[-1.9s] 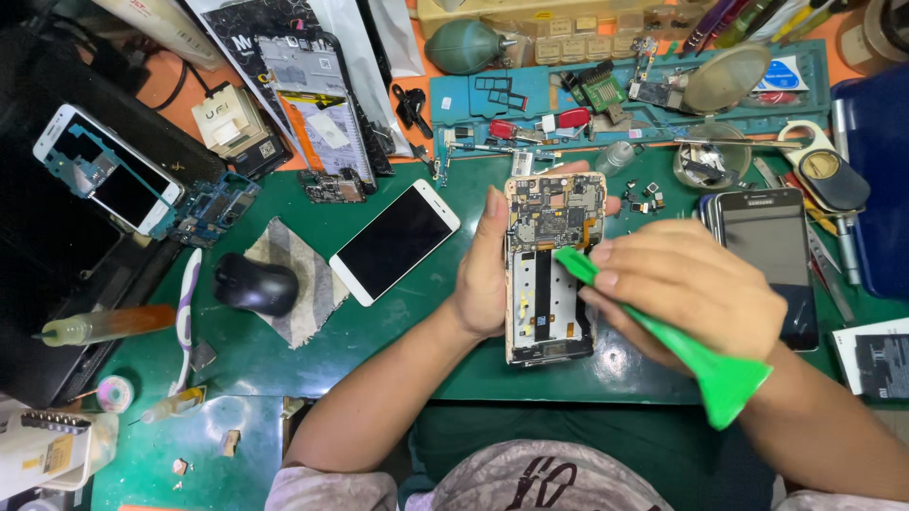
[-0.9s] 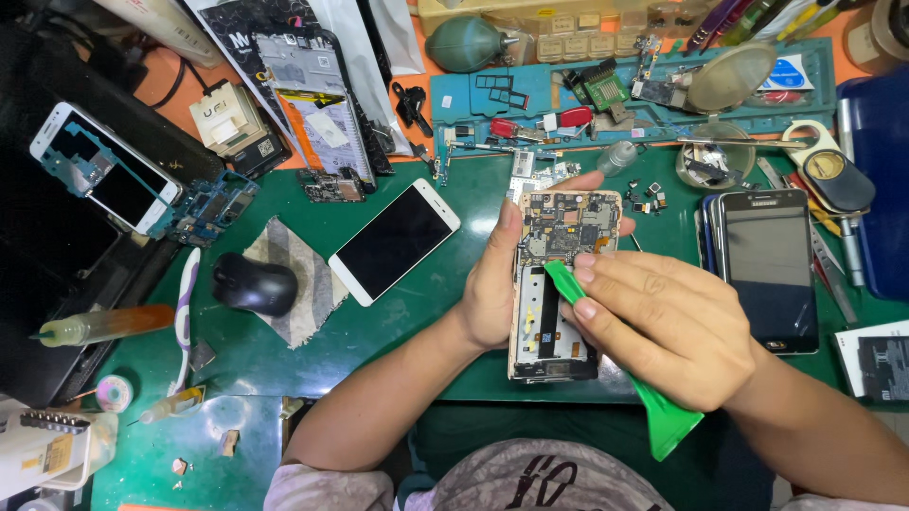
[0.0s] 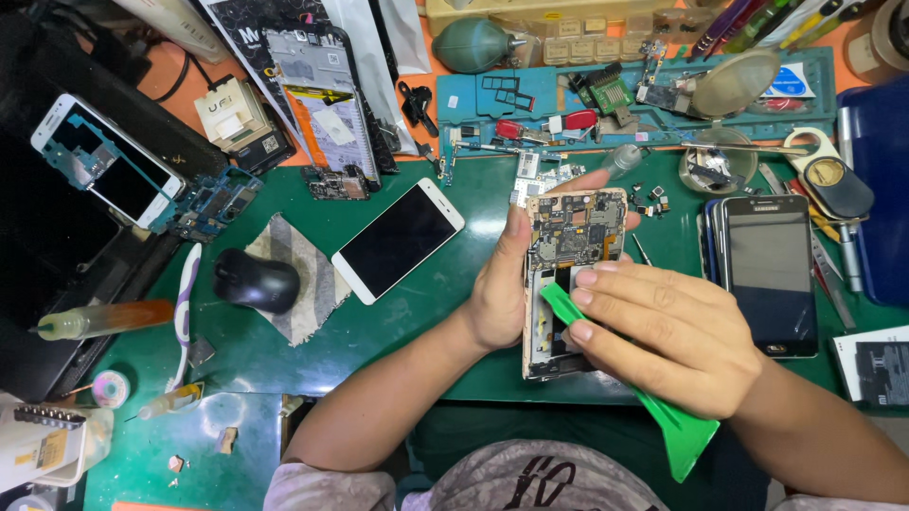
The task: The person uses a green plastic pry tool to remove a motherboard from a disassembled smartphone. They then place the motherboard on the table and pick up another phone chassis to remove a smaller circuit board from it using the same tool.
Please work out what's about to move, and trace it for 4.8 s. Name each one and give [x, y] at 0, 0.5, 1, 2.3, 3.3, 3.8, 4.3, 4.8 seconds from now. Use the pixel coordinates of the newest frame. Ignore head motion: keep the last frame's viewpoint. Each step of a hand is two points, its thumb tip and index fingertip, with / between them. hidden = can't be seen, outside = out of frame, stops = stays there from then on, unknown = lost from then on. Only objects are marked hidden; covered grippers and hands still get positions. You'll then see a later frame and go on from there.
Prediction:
green plastic pry tool: [643, 393] [685, 407] [689, 420] [705, 351] [830, 233] [794, 236] [774, 222] [750, 206]
open smartphone chassis: [557, 284] [574, 243] [591, 257] [599, 298] [578, 280] [570, 289] [568, 292] [570, 300]
smartphone motherboard: [575, 227] [531, 236] [533, 270] [592, 246] [573, 227] [572, 243] [571, 246] [577, 255]
left hand: [514, 212]/[602, 182] [546, 299]/[515, 156] [560, 344]/[506, 219] [543, 294]/[589, 181] [517, 227]/[592, 171] [504, 225]/[598, 198] [505, 222]/[597, 202] [511, 221]/[613, 213]
right hand: [587, 343]/[576, 328] [600, 354]/[616, 330] [595, 360]/[613, 339] [613, 322]/[626, 294] [775, 239]/[717, 235] [712, 226]/[705, 201] [712, 220]/[688, 199] [710, 215]/[674, 200]

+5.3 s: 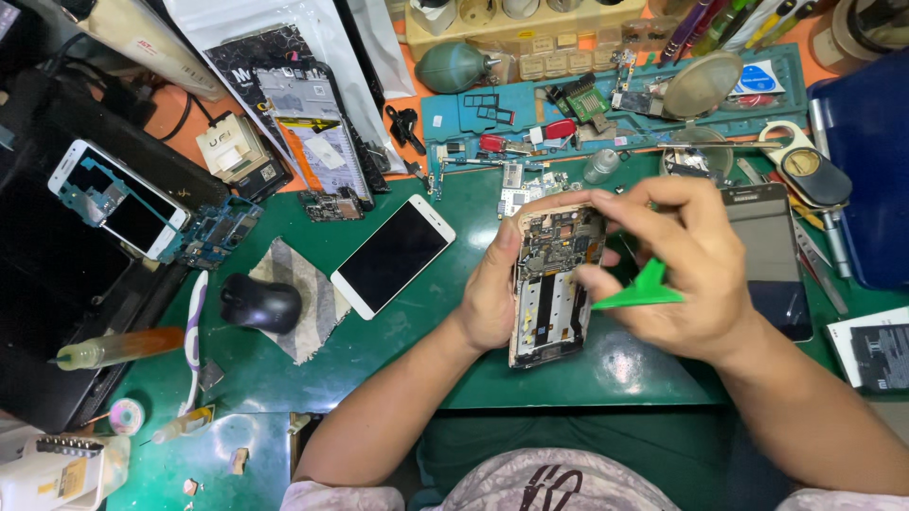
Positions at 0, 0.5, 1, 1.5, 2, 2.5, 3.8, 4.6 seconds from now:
green plastic pry tool: [642, 291] [630, 314] [632, 332] [662, 324] [623, 329] [642, 319] stops
open smartphone chassis: [551, 291] [554, 302] [555, 309] [556, 296] [554, 277] [554, 244] [547, 282] [561, 301]
smartphone motherboard: [558, 243] [574, 252] [577, 255] [564, 240] [549, 226] [561, 235] [539, 234] [576, 251]
left hand: [513, 228]/[583, 199] [533, 225]/[599, 212] [537, 226]/[608, 220] [517, 211]/[593, 201] [514, 255]/[538, 172] [547, 300]/[537, 187] [476, 232]/[547, 176] [541, 232]/[588, 191]
right hand: [583, 269]/[605, 199] [566, 290]/[599, 219] [559, 291]/[598, 220] [601, 256]/[606, 218] [559, 274]/[571, 252] [575, 272]/[579, 253] [580, 258]/[592, 249] [578, 274]/[589, 214]

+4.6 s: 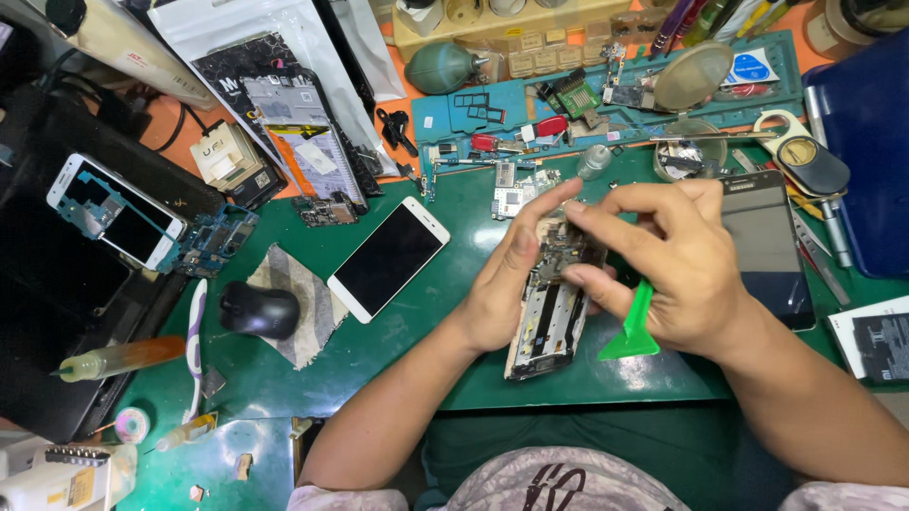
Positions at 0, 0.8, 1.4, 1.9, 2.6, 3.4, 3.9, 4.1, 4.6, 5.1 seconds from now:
green plastic pry tool: [636, 319] [703, 271] [723, 254] [758, 227] [757, 242] [761, 282] [768, 284] [724, 308] [720, 264] [721, 251]
open smartphone chassis: [551, 301] [546, 335] [566, 350] [541, 336] [539, 347] [532, 342] stops
smartphone motherboard: [565, 250] [588, 305] [596, 283] [595, 256] [594, 250] [583, 264] [582, 262] [573, 254] [589, 219] [587, 225]
left hand: [529, 232]/[577, 188] [562, 244]/[624, 256] [595, 283]/[635, 284] [561, 257]/[594, 253] [584, 309]/[579, 284] [566, 311]/[564, 212] [559, 311]/[545, 219] [554, 310]/[532, 208] [552, 248]/[539, 231] [551, 265]/[523, 245]
right hand: [568, 272]/[577, 212] [590, 270]/[591, 258] [604, 240]/[609, 234] [629, 215]/[636, 208] [633, 224]/[634, 220] [639, 254]/[642, 236] [649, 254]/[642, 223] [594, 305]/[612, 228] [643, 214]/[626, 255] [639, 205]/[630, 261]

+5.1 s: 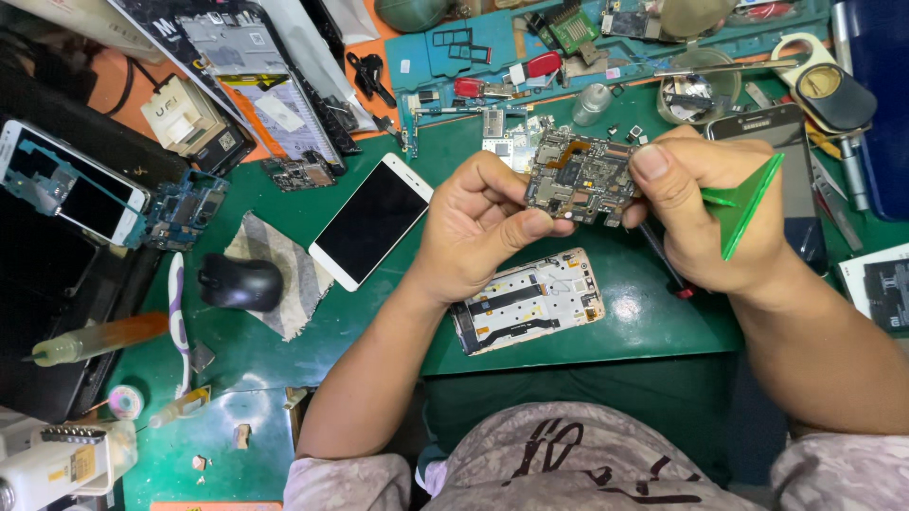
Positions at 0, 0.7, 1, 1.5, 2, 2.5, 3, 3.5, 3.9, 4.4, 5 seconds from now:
green plastic pry tool: [736, 202] [731, 208] [725, 210] [734, 210] [729, 210] [702, 235] [680, 231] [740, 233] [749, 234] [737, 235] [729, 240]
smartphone motherboard: [584, 177] [580, 186] [577, 192] [569, 184] [568, 187] [556, 178] [560, 178] [567, 212] [590, 175] stops
left hand: [544, 224]/[514, 203] [544, 232]/[514, 212] [537, 235]/[511, 214] [528, 213]/[500, 201] [530, 216]/[502, 204] [507, 184]/[491, 177] [523, 200]/[502, 192] [479, 221]/[523, 159] [554, 241]/[534, 141] stops
right hand: [644, 151]/[632, 217] [642, 158]/[633, 222] [636, 163]/[633, 226] [646, 159]/[625, 224] [637, 162]/[623, 222] [609, 200]/[612, 243] [594, 196]/[629, 236] [600, 225]/[616, 182] [610, 212]/[651, 101] [607, 213]/[631, 113] [598, 226]/[626, 113]

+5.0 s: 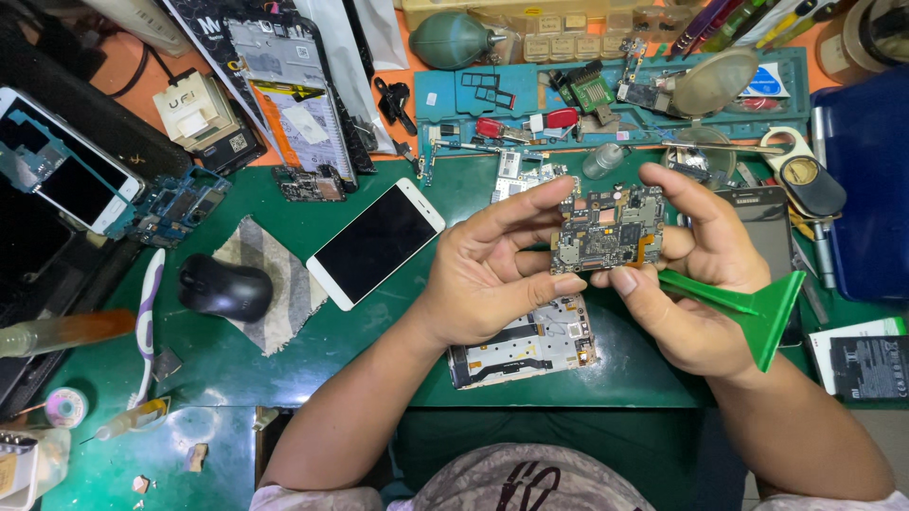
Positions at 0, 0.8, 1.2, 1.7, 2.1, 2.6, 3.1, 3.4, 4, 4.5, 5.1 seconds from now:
green plastic pry tool: [741, 304] [738, 313] [738, 313] [734, 313] [734, 311] [736, 313] [714, 335] [697, 349] stops
smartphone motherboard: [609, 230] [612, 230] [611, 230] [609, 229] [609, 229] [610, 230] [576, 230] [560, 243] stops
left hand: [573, 291]/[565, 187] [570, 287]/[565, 188] [572, 286]/[564, 186] [569, 283]/[561, 186] [567, 282]/[559, 187] [568, 283]/[563, 190] [532, 255]/[539, 181] [511, 236]/[537, 184] stops
right hand: [617, 275]/[652, 174] [619, 277]/[654, 175] [618, 277]/[657, 176] [619, 276]/[656, 173] [618, 275]/[654, 173] [619, 275]/[656, 172] [600, 302]/[647, 208] [588, 291]/[613, 255] [585, 288]/[608, 257] stops

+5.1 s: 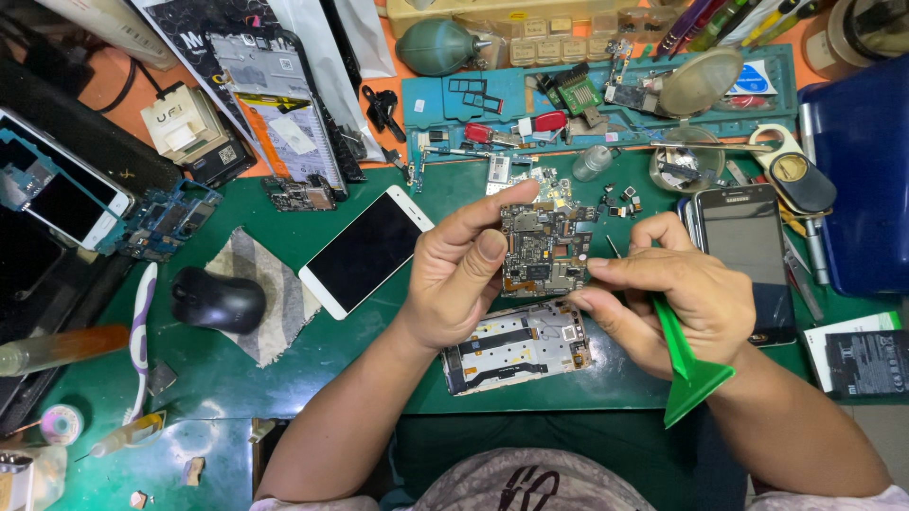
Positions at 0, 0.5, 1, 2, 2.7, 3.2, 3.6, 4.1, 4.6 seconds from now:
green plastic pry tool: [680, 353] [680, 352] [679, 353] [680, 355] [679, 355] [679, 356] [678, 356] [664, 349] [658, 344]
left hand: [501, 240]/[526, 190] [501, 240]/[526, 190] [500, 240]/[525, 189] [500, 241]/[523, 185] [500, 240]/[523, 187] [502, 238]/[525, 191] [502, 239]/[525, 192] [552, 264]/[520, 172] [494, 221]/[512, 171]

